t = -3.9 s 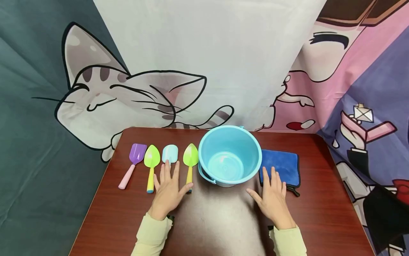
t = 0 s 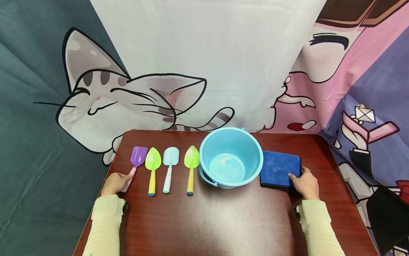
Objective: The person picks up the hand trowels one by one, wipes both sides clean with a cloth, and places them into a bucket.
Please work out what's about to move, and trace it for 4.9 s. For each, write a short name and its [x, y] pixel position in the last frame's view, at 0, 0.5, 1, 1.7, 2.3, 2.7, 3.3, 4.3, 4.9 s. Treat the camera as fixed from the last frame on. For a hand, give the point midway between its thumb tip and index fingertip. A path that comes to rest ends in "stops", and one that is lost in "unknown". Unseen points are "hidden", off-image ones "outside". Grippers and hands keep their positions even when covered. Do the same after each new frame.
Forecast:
purple shovel with pink handle: [135, 165] [135, 165] [135, 165] [135, 163] [135, 161] [139, 160] [149, 162] [166, 176] [176, 187]
folded blue cloth: [281, 170] [281, 170] [280, 170] [282, 170] [288, 170] [293, 169] [296, 172] [293, 183] [288, 190]
left hand: [126, 178] [127, 176] [128, 174] [126, 172] [128, 171] [132, 170] [142, 173] [157, 190] [164, 202]
right hand: [298, 172] [297, 174] [297, 174] [299, 172] [304, 172] [306, 170] [309, 172] [303, 186] [297, 195]

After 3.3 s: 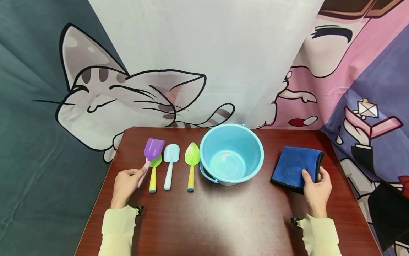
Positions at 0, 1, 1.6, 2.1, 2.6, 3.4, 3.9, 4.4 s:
purple shovel with pink handle: [149, 160] [167, 173] [177, 184] [184, 194] [191, 201] [204, 211] [206, 208] [207, 205]
folded blue cloth: [297, 169] [294, 180] [289, 187] [274, 196] [257, 204] [229, 207] [221, 215] [221, 215]
left hand: [142, 171] [158, 188] [165, 199] [170, 207] [176, 214] [189, 222] [190, 220] [196, 215]
right hand: [311, 168] [304, 182] [298, 191] [283, 200] [266, 208] [240, 214] [224, 226] [224, 228]

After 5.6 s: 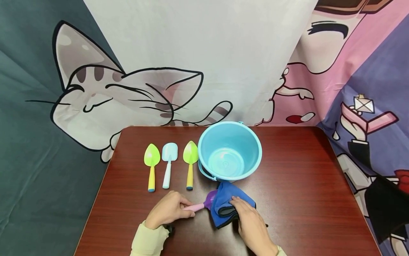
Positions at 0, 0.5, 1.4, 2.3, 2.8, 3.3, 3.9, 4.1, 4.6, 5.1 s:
folded blue cloth: [231, 204] [233, 201] [220, 208] [225, 205] [231, 202] [237, 199] [247, 198] stops
left hand: [193, 214] [191, 215] [196, 215] [196, 216] [193, 216] [189, 217] [186, 220] [187, 219] stops
right hand: [236, 209] [247, 207] [221, 221] [226, 214] [237, 208] [250, 203] [262, 201] stops

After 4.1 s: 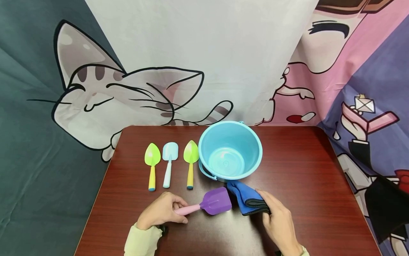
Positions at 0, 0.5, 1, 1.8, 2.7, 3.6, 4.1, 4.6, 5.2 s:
folded blue cloth: [247, 198] [246, 198] [245, 198] [242, 198] [232, 202] [222, 213] [225, 210] [234, 203] [241, 201]
left hand: [187, 218] [186, 216] [188, 215] [190, 216] [195, 216] [199, 215] [197, 215] [193, 214] [191, 213]
right hand: [263, 201] [262, 200] [261, 200] [257, 199] [243, 205] [225, 220] [227, 217] [239, 210] [257, 204]

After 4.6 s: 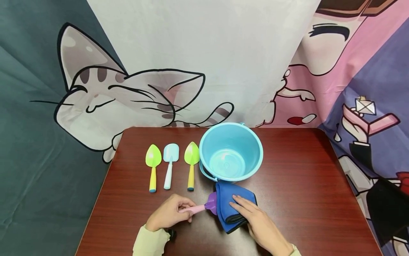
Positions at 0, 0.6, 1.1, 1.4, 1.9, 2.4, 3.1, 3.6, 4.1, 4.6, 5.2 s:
purple shovel with pink handle: [207, 206] [205, 205] [206, 207] [204, 209] [204, 209] [207, 207] [188, 201] [167, 175] [188, 156] [208, 149] [211, 160]
folded blue cloth: [235, 205] [242, 202] [224, 209] [221, 212] [223, 212] [232, 206] [250, 204] [260, 199] [264, 196] stops
left hand: [194, 216] [191, 214] [193, 215] [198, 215] [196, 216] [192, 215] [174, 208] [152, 185] [173, 163] [196, 154] [209, 158]
right hand: [240, 211] [258, 205] [238, 213] [225, 218] [225, 219] [239, 213] [263, 205] [272, 201] [278, 198] stops

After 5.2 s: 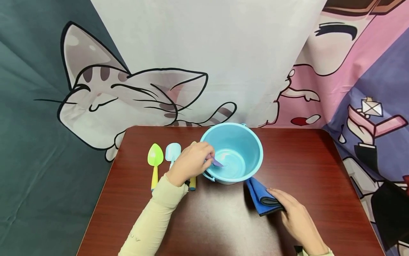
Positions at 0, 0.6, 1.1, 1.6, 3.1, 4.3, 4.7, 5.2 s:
purple shovel with pink handle: [213, 160] [217, 168] stops
folded blue cloth: [264, 196] [263, 196] [264, 197] [266, 197] [267, 197] [265, 201] [256, 205] [240, 214]
green trowel with yellow handle: [155, 165] [155, 165] [155, 165] [155, 165] [155, 165] [153, 168] [165, 177] [181, 195]
left hand: [211, 159] [216, 167] [206, 160] [172, 161] [153, 177] [151, 177] [160, 189] [171, 209]
right hand: [278, 200] [277, 200] [278, 201] [280, 200] [281, 201] [280, 205] [272, 208] [255, 214]

